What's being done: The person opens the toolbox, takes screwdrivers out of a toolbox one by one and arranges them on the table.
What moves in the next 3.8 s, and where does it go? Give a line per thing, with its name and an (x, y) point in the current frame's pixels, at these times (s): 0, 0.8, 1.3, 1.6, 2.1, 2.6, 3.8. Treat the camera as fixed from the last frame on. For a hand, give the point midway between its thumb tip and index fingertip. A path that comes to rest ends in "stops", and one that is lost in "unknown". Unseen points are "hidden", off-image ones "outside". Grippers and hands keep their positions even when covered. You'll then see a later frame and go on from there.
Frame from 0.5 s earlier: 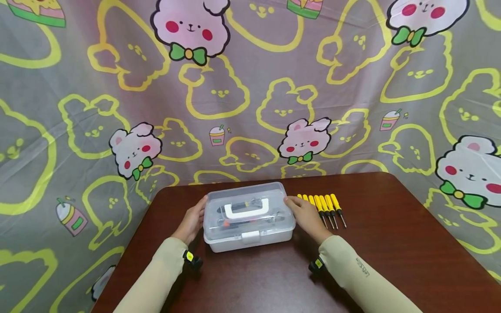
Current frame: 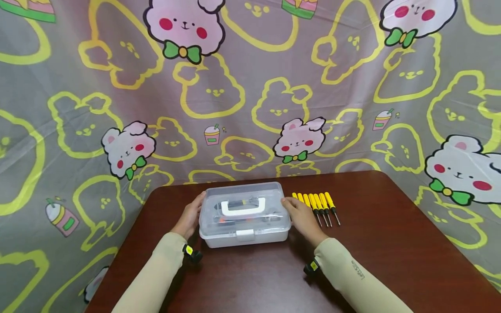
translucent plastic toolbox with white handle: (244, 215) (243, 216) (244, 215) (243, 213) (244, 207) (244, 200) (244, 187)
left hand: (207, 195) (202, 218) (205, 219) (205, 216) (207, 209) (208, 202) (211, 188)
right hand: (281, 199) (283, 204) (280, 208) (279, 206) (277, 200) (276, 193) (273, 180)

